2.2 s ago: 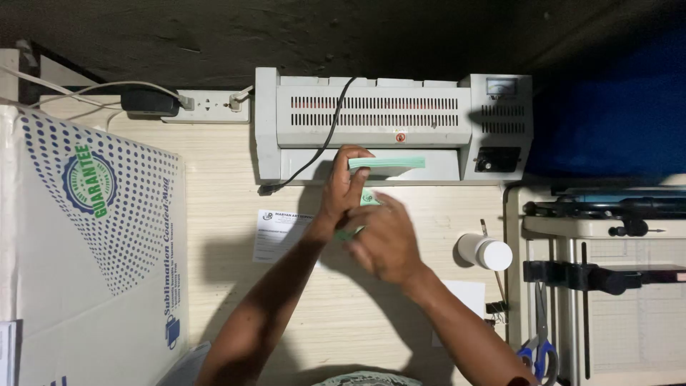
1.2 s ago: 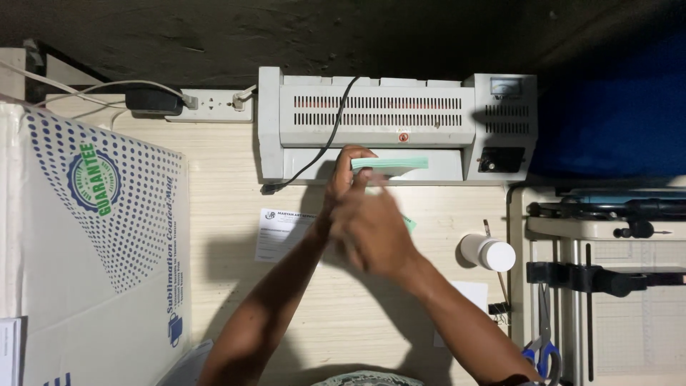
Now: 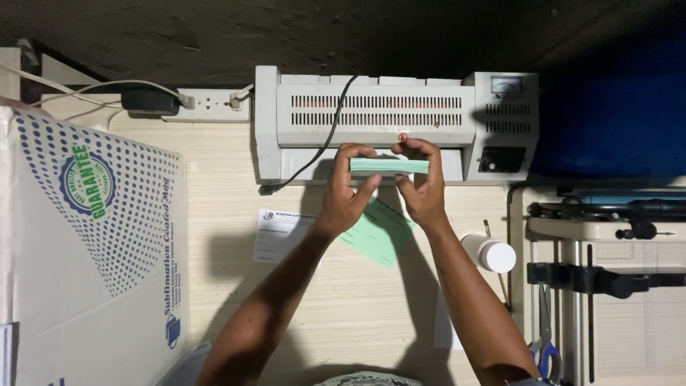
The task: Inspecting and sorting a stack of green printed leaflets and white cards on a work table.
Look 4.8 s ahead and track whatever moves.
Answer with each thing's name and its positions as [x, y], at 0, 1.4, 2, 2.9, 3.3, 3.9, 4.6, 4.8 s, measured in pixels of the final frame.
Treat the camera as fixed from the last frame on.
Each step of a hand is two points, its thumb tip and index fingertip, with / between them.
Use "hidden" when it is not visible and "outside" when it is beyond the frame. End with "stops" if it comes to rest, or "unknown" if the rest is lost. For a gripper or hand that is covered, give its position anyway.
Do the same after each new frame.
stack of green and white printed forms: [389, 166] [389, 169] [373, 164] [383, 169] [383, 170] [382, 170] [365, 173] [384, 171]
left hand: [377, 175]/[370, 153] [370, 173]/[371, 160] [353, 164]/[351, 151] [357, 175]/[358, 161] [357, 175]/[357, 162] [358, 174]/[355, 161] [354, 177]/[331, 140] [366, 178]/[367, 164]
right hand: [398, 176]/[407, 146] [401, 176]/[401, 163] [397, 181]/[406, 159] [403, 176]/[408, 148] [401, 176]/[402, 164] [399, 177]/[404, 165] [393, 185]/[386, 168] [398, 184]/[390, 172]

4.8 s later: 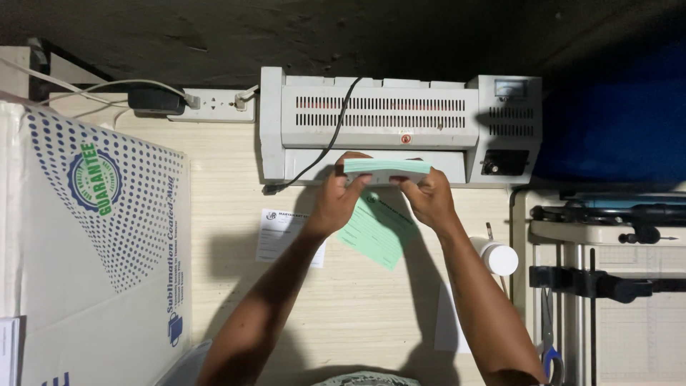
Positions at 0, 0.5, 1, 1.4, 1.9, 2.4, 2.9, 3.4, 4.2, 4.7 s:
stack of green and white printed forms: [387, 170] [386, 172] [383, 169] [383, 242] [387, 310] [383, 328] [382, 330] [379, 338] [377, 304] [389, 249]
left hand: [369, 178]/[370, 164] [366, 175]/[366, 166] [365, 173]/[361, 163] [368, 244]/[372, 229] [356, 336]/[362, 321] [338, 362]/[348, 347] outside/[353, 376] outside/[357, 369] [350, 329]/[348, 320] [361, 253]/[365, 253]
right hand: [400, 183]/[393, 172] [391, 178]/[385, 165] [390, 181]/[390, 169] [394, 255]/[385, 257] [403, 322]/[387, 309] [424, 310]/[409, 305] [417, 321]/[390, 292] [409, 304]/[391, 292] [408, 286]/[391, 278] [426, 248]/[415, 248]

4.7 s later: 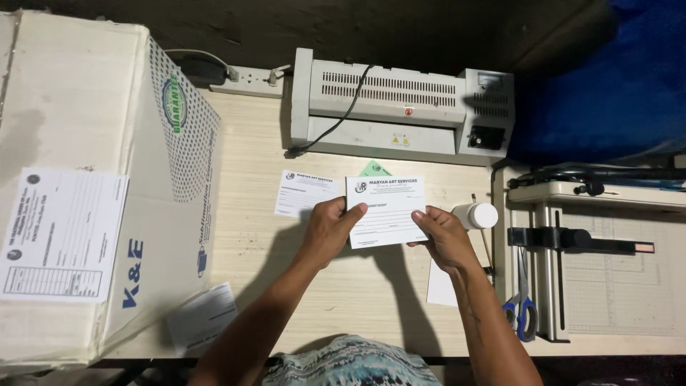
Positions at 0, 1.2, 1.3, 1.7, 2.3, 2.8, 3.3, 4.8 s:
stack of green and white printed forms: [386, 211] [389, 235] stops
left hand: [364, 206]/[366, 212] [361, 237]/[377, 232] stops
right hand: [415, 213]/[406, 216] [419, 232]/[400, 224] [413, 234]/[390, 226] [400, 237]/[380, 230] [391, 231]/[375, 227] stops

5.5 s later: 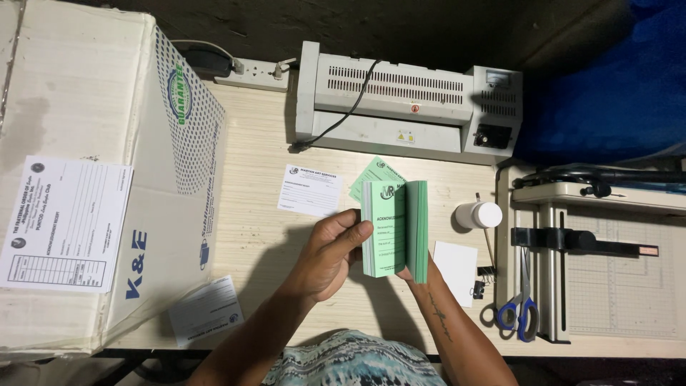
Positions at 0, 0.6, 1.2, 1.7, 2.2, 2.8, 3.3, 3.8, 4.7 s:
right hand: [393, 222]/[377, 220] [392, 222]/[376, 222] [392, 221]/[376, 221] [391, 221]/[377, 220] [414, 223]/[400, 218] [413, 224]/[393, 218] [407, 224]/[386, 218] [407, 223]/[386, 219] [402, 228]/[386, 214]

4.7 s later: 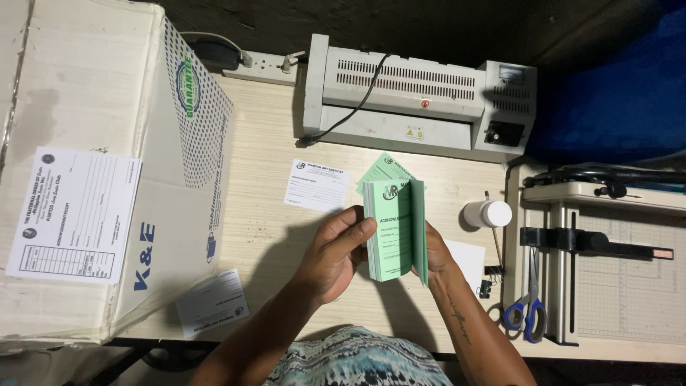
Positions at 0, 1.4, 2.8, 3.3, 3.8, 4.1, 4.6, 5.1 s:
right hand: [407, 225]/[391, 211] [405, 226]/[392, 214] [405, 223]/[390, 214] [406, 221]/[389, 214] [404, 225]/[387, 215] [403, 220]/[383, 216] stops

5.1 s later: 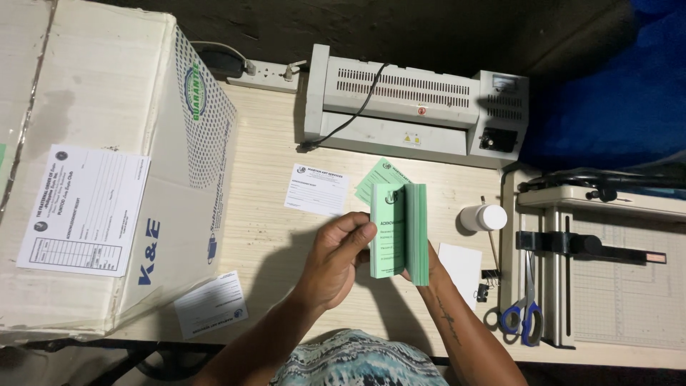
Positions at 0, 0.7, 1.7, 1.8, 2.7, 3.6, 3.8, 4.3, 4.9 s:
stack of green and white printed forms: [399, 232] [398, 232] [397, 232] [397, 232] [396, 233] [389, 229] [384, 222] [373, 224] [375, 227]
left hand: [370, 228]/[381, 231] [366, 226]/[379, 231] [363, 225]/[379, 226] [363, 225]/[379, 226] [362, 226]/[377, 224] [352, 218]/[373, 222] [360, 227]/[367, 224] [350, 234]/[360, 230] [352, 242]/[362, 232]
right hand: [400, 222]/[383, 219] [401, 232]/[382, 225] [397, 230]/[380, 228] [396, 231]/[379, 231] [396, 232]/[381, 230] [404, 225]/[381, 217] [410, 221]/[397, 214] [407, 227]/[402, 224] [412, 218]/[428, 202]

